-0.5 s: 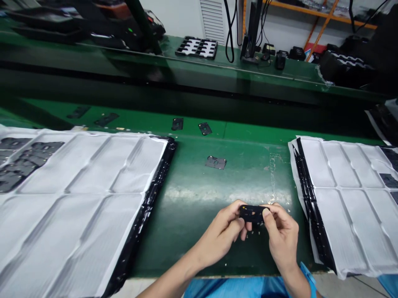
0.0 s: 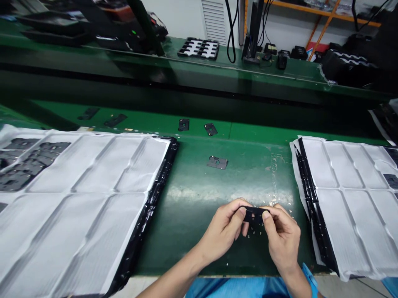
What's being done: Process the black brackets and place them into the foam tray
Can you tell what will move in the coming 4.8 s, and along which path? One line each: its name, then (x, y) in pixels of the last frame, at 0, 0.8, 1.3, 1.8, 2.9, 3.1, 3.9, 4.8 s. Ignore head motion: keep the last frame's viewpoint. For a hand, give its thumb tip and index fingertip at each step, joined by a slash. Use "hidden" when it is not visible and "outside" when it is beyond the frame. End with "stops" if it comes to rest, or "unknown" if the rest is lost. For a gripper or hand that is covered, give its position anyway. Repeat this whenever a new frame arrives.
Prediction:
black plastic bracket: (254, 215) (251, 217) (253, 212) (254, 211) (248, 217) (240, 205) (234, 190) (217, 165)
left hand: (249, 207)/(254, 219) (246, 205)/(251, 217) (254, 215)/(254, 218) (252, 205)/(256, 210) (243, 217)/(247, 221) (228, 204)/(236, 206) (233, 193)/(231, 192) (213, 162)/(215, 163)
right hand: (265, 212)/(257, 214) (262, 219)/(253, 212) (264, 208)/(257, 209) (263, 207)/(257, 206) (258, 212)/(250, 215) (249, 212)/(249, 197) (239, 198)/(232, 194) (243, 211)/(237, 220)

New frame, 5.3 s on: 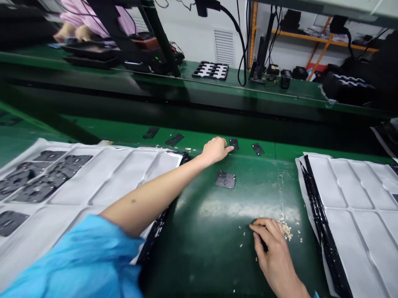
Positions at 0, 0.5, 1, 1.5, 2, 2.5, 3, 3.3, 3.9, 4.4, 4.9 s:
black plastic bracket: (234, 145) (260, 156) (265, 236) (295, 222) (318, 218) (310, 230) (304, 224) (304, 228) (305, 225) (298, 222) (302, 233)
left hand: (232, 149)/(228, 150) (254, 161)/(254, 160) (251, 238)/(255, 234) (279, 222)/(283, 218) (299, 217)/(299, 218) (280, 228)/(277, 240) (276, 230)/(271, 242) (275, 233)/(268, 244) (276, 231)/(269, 239) (273, 227)/(267, 235) (267, 216)/(264, 234)
right hand: (258, 233)/(247, 231) (276, 223)/(268, 218) (294, 222)/(297, 203) (319, 232)/(318, 211) (321, 235)/(319, 213) (292, 229)/(283, 225) (287, 220)/(277, 224) (287, 221)/(278, 229) (287, 223)/(277, 226) (283, 227)/(275, 222) (286, 227)/(276, 226)

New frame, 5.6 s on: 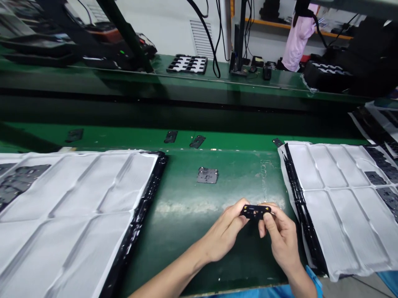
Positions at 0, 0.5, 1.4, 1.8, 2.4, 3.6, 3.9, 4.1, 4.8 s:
black plastic bracket: (256, 212) (256, 210) (256, 210) (256, 211) (252, 208) (248, 215) (253, 217) stops
left hand: (246, 212)/(245, 223) (248, 208)/(249, 222) (249, 210)/(250, 224) (249, 211)/(249, 225) (245, 210)/(249, 222) (240, 206)/(236, 224) (247, 213)/(244, 231) stops
right hand: (265, 213)/(257, 212) (264, 207)/(257, 212) (265, 204)/(256, 210) (264, 206)/(256, 211) (264, 216)/(254, 201) (260, 218)/(250, 207) (262, 210)/(254, 210) (261, 208)/(253, 210) (261, 206)/(254, 212)

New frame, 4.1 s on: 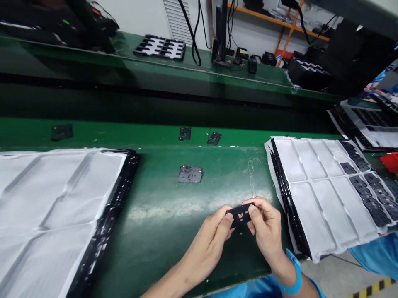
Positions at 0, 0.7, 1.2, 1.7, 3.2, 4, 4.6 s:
black plastic bracket: (241, 214) (241, 214) (236, 214) (240, 207) (190, 182) stops
black plastic bracket: (185, 133) (185, 133) (185, 133) (185, 133) (227, 131) (238, 223) (234, 217)
left hand: (233, 211)/(231, 230) (233, 212)/(231, 231) (229, 215)/(228, 230) (234, 212)/(235, 218) (229, 137)/(218, 134) (231, 222)/(226, 240) (229, 223)/(224, 238)
right hand: (250, 204)/(241, 208) (249, 202)/(242, 209) (244, 207)/(237, 207) (249, 203)/(242, 202) (239, 221)/(228, 216) (242, 215)/(234, 211) (242, 209)/(231, 217)

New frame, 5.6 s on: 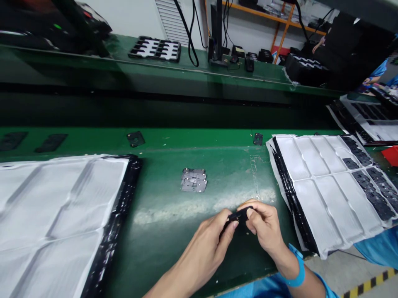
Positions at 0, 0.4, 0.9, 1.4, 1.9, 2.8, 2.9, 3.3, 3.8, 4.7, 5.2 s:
black plastic bracket: (239, 215) (239, 213) (242, 215) (247, 210) (251, 212) (251, 211) (249, 211) (250, 212) (248, 213) (244, 216) (240, 211)
left hand: (236, 221)/(229, 235) (236, 218)/(231, 231) (232, 208)/(229, 228) (230, 204)/(230, 218) (233, 213)/(234, 225) (241, 206)/(243, 212) (240, 205)/(242, 213) (240, 206)/(242, 214) (236, 205)/(239, 213) (237, 205)/(239, 217) (227, 201)/(232, 213)
right hand: (246, 208)/(236, 215) (248, 217)/(236, 211) (249, 210)/(248, 228) (247, 208)/(245, 233) (251, 208)/(249, 225) (255, 209)/(250, 222) (254, 210)/(249, 223) (254, 209)/(250, 225) (252, 209)/(249, 225) (249, 214)/(249, 233) (262, 208)/(252, 196)

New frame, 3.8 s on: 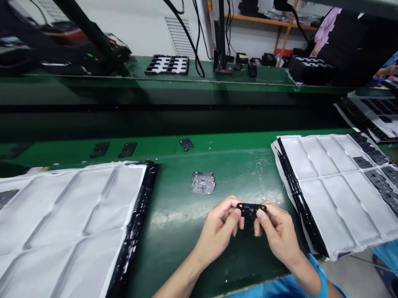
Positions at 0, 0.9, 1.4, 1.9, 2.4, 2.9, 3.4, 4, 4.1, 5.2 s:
black plastic bracket: (251, 211) (248, 214) (244, 210) (248, 213) (248, 215) (251, 207) (248, 219) (244, 224) (245, 224) (232, 224)
left hand: (242, 206)/(245, 214) (243, 205)/(246, 217) (233, 201)/(238, 213) (242, 207)/(248, 215) (242, 209)/(249, 216) unknown
right hand: (258, 209)/(256, 225) (255, 214)/(255, 233) (268, 208)/(258, 197) (259, 208)/(252, 209) (260, 207)/(252, 210) (251, 206)/(246, 204) (257, 209)/(249, 213) (254, 215)/(245, 218) (254, 214)/(246, 219) (242, 213)/(236, 220)

